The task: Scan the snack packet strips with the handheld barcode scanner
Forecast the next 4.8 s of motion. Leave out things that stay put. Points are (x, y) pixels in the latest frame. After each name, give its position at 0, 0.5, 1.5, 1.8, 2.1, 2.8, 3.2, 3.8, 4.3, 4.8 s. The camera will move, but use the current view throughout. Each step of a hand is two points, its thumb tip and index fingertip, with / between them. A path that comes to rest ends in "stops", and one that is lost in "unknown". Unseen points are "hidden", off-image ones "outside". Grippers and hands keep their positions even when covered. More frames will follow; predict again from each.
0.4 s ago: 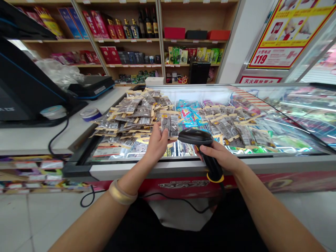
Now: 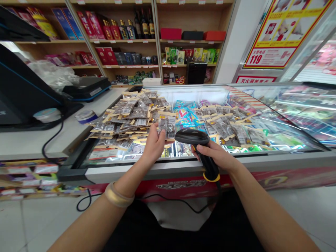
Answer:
black and yellow barcode scanner: (203, 150) (251, 140) (242, 127) (192, 132) (184, 138) (197, 147) (199, 153) (199, 152) (251, 134) (260, 129)
clear snack packet with tan edges: (166, 126) (209, 118) hidden hidden hidden hidden hidden hidden hidden hidden
clear snack packet with tan edges: hidden hidden hidden (127, 106) (126, 106) (159, 120) (161, 125) (162, 125) (208, 114) (226, 123)
left hand: (166, 129)/(163, 125) (206, 119)/(203, 108) (175, 112)/(178, 110) (127, 103)/(117, 105) (131, 109)/(121, 111) (158, 125)/(156, 124) (159, 130)/(158, 124) (163, 133)/(162, 126) (207, 119)/(202, 105) (223, 130)/(220, 120)
right hand: (195, 147)/(193, 154) (254, 129)/(237, 136) (247, 111)/(232, 123) (189, 117)/(183, 130) (180, 125)/(176, 135) (199, 136)/(189, 145) (194, 145)/(189, 152) (195, 143)/(189, 151) (258, 120)/(239, 128) (265, 113)/(250, 125)

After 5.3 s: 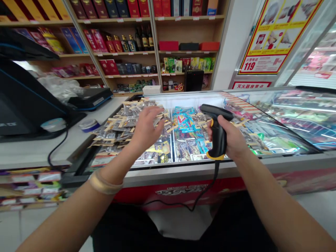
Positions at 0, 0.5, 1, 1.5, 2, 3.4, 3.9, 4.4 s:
black and yellow barcode scanner: (218, 130) (167, 140) (200, 146) (202, 151) (201, 154) (259, 129) (241, 123) (172, 136)
clear snack packet with tan edges: hidden (135, 118) (166, 134) (171, 135) (174, 138) (223, 123) hidden hidden
left hand: (163, 120)/(164, 113) (140, 127)/(135, 117) (167, 137)/(166, 135) (172, 141)/(173, 139) (177, 145)/(178, 145) (232, 130)/(225, 121) (180, 115)/(179, 104) (127, 131)/(130, 116)
right hand: (217, 114)/(210, 126) (160, 127)/(161, 137) (201, 136)/(193, 141) (202, 142)/(194, 150) (199, 148)/(193, 154) (268, 113)/(254, 125) (248, 108)/(233, 119) (167, 123)/(167, 134)

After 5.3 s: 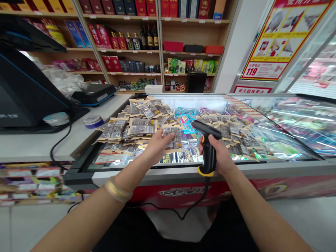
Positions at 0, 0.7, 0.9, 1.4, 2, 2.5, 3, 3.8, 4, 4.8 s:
black and yellow barcode scanner: (208, 147) (212, 155) (211, 155) (211, 155) (275, 131) (271, 135) (221, 138) (186, 154) (193, 152) (197, 159)
clear snack packet with tan edges: (172, 137) (178, 136) (179, 137) (179, 136) (220, 115) (236, 124) hidden hidden hidden hidden
clear snack packet with tan edges: hidden hidden hidden hidden hidden hidden hidden (143, 117) (158, 128) (161, 131)
left hand: (178, 134)/(174, 131) (182, 142)/(180, 136) (182, 143)/(180, 136) (183, 142)/(181, 136) (227, 116)/(214, 106) (242, 127)/(238, 120) (158, 116)/(160, 113) (150, 125)/(144, 120) (160, 130)/(158, 126) (162, 134)/(162, 128)
right hand: (210, 135)/(201, 142) (213, 148)/(203, 153) (213, 149)/(203, 155) (212, 148)/(201, 154) (285, 117)/(264, 126) (278, 120)/(264, 129) (224, 124)/(213, 134) (182, 142)/(178, 154) (192, 143)/(185, 152) (192, 151)/(189, 160)

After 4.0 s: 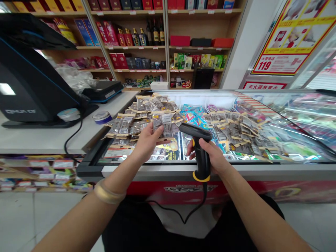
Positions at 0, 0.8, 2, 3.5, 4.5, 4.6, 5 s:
black and yellow barcode scanner: (201, 150) (204, 156) (273, 131) (203, 148) (218, 153) (218, 153) (228, 148)
clear snack packet with tan edges: (164, 124) (167, 128) (232, 117) hidden hidden hidden hidden
left hand: (166, 126)/(164, 122) (168, 130)/(168, 125) (226, 120)/(230, 115) unknown
right hand: (199, 139)/(192, 149) (199, 148)/(196, 157) (278, 112)/(263, 125) (202, 136)/(193, 146) (214, 142)/(209, 152) (213, 142)/(209, 152) (228, 135)/(216, 145)

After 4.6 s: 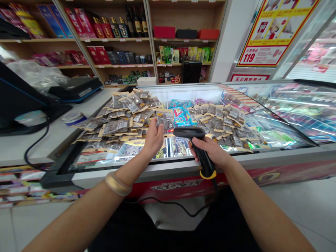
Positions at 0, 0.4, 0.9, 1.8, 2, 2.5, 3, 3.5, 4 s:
black and yellow barcode scanner: (198, 149) (207, 143) (256, 116) (181, 140) (168, 148) (170, 148) (197, 145) (199, 152) (198, 152)
clear snack packet with tan edges: (165, 122) (171, 120) (223, 109) hidden hidden hidden hidden hidden hidden
clear snack packet with tan edges: hidden hidden hidden (120, 125) (121, 126) (122, 125) (150, 122) (163, 128) (162, 128)
left hand: (162, 124)/(163, 120) (167, 120)/(168, 115) (220, 105)/(216, 99) (117, 121)/(116, 114) (120, 129)/(116, 121) (122, 133)/(115, 124) (147, 120)/(150, 120) (160, 126)/(160, 126) (158, 125)/(159, 126)
right hand: (192, 139)/(191, 148) (205, 130)/(197, 141) (262, 99)/(248, 112) (176, 123)/(173, 135) (161, 132)/(162, 143) (163, 132)/(164, 144) (193, 133)/(188, 142) (191, 139)/(189, 150) (188, 140)/(189, 150)

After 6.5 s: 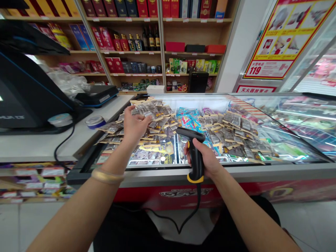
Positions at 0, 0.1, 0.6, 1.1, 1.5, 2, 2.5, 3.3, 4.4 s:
black and yellow barcode scanner: (195, 153) (196, 153) (197, 155) (196, 156) (212, 148) (256, 129) (258, 123) (193, 149) (195, 149)
clear snack packet with tan edges: hidden (146, 112) (168, 134) (169, 136) (176, 131) (214, 126) hidden hidden hidden
clear snack packet with tan edges: hidden hidden hidden hidden hidden hidden hidden (160, 125) (168, 131)
right hand: (192, 138)/(186, 149) (193, 138)/(187, 149) (197, 147)/(189, 154) (196, 148)/(188, 154) (217, 138)/(203, 143) (263, 113)/(250, 124) (265, 109)/(250, 119) (194, 135)/(186, 145) (194, 136)/(187, 147)

